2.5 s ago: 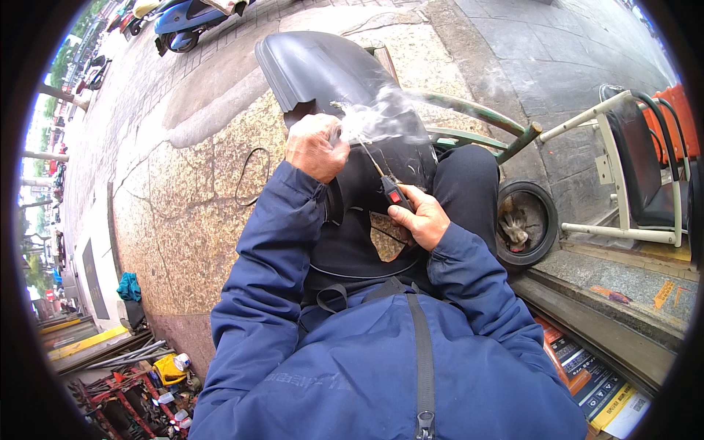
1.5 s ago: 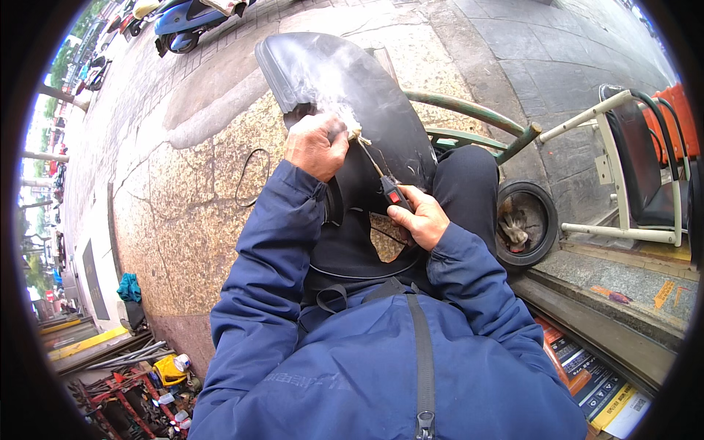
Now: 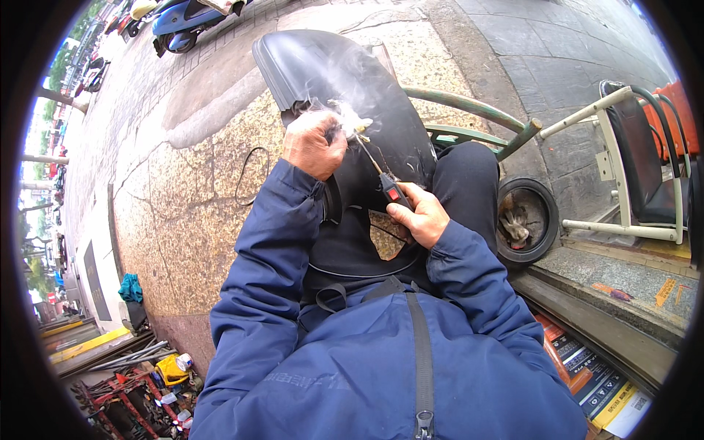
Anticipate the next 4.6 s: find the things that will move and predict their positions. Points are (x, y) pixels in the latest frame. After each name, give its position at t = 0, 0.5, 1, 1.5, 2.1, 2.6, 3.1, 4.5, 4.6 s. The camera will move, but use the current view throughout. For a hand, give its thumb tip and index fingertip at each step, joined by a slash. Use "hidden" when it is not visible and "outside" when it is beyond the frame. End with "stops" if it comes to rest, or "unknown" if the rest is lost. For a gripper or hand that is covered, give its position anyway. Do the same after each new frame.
black soldering iron with red switch: (391, 187) (398, 183) (398, 185) (406, 180) (489, 176) (496, 180) (458, 183) (388, 191) (388, 191)
yellowish plastic filler strip: (349, 128) (341, 122) (338, 119) (326, 107) hidden hidden hidden hidden hidden
left hand: (342, 130)/(342, 124) (330, 120)/(330, 114) (326, 118)/(327, 114) (316, 105)/(316, 105) (444, 28)/(438, 25) (402, 50)/(401, 49) (354, 116)/(362, 123) (339, 126)/(346, 123) (339, 127)/(346, 124)
right hand: (387, 208)/(387, 188) (393, 203)/(392, 186) (393, 205)/(392, 188) (399, 201)/(398, 185) (473, 186)/(473, 174) (488, 190)/(482, 181) (446, 199)/(446, 180) (382, 211)/(387, 200) (382, 211)/(386, 200)

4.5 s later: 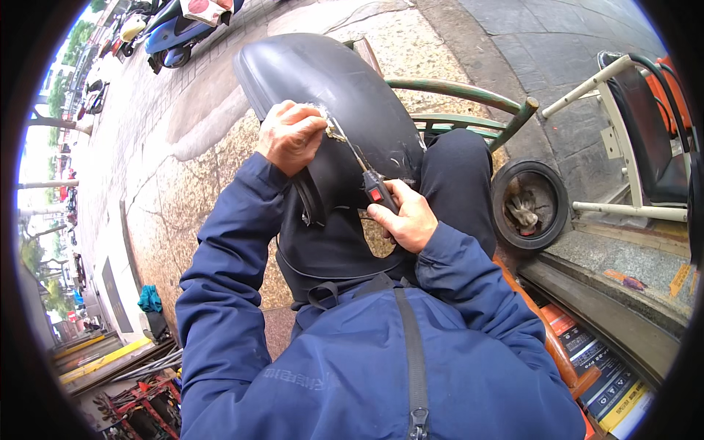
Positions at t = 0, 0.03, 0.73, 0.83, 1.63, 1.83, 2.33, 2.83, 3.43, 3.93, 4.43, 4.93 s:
left hand: (318, 128)/(322, 125) (317, 130)/(322, 126) (311, 135)/(317, 131) (312, 135)/(317, 131) (311, 132)/(316, 129) (312, 132)/(316, 129) (310, 134)/(316, 129) (315, 134)/(320, 119) (322, 140)/(325, 123) (323, 132)/(318, 114) (316, 127)/(313, 111) (313, 126)/(306, 109)
right hand: (368, 209)/(376, 197) (368, 210)/(375, 197) (362, 209)/(369, 198) (361, 209)/(369, 198) (363, 206)/(368, 195) (362, 206)/(367, 194) (361, 207)/(368, 196) (361, 208)/(369, 196) (370, 201)/(377, 183) (372, 200)/(381, 182) (366, 202)/(377, 183) (366, 204)/(376, 186)

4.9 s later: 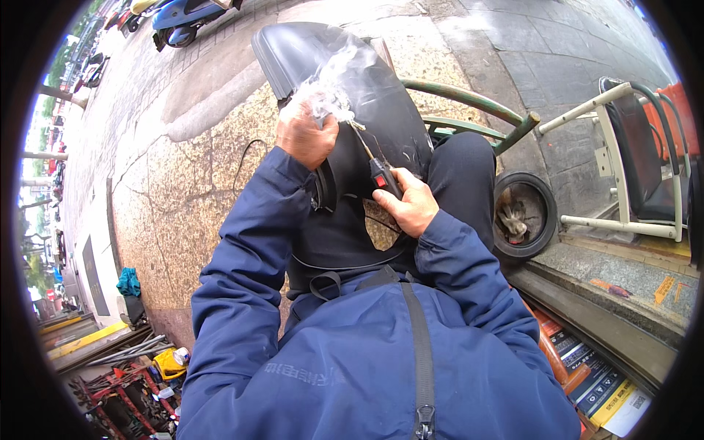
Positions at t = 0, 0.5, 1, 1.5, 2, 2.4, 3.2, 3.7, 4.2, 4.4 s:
black soldering iron with red switch: (381, 174) (398, 160) (406, 150) (405, 154) (403, 155) (404, 155) (396, 166) stops
small yellowish plastic filler scrap: (340, 114) (335, 109) (331, 103) stops
left hand: (332, 112)/(327, 94) (325, 103)/(310, 86) (319, 102)/(304, 87) stops
right hand: (374, 195)/(384, 179) (399, 177)/(409, 155) (407, 170)/(415, 146) (407, 175)/(410, 150) (405, 176)/(409, 150) (403, 178)/(409, 153) (394, 188)/(402, 166) (390, 188)/(400, 167) stops

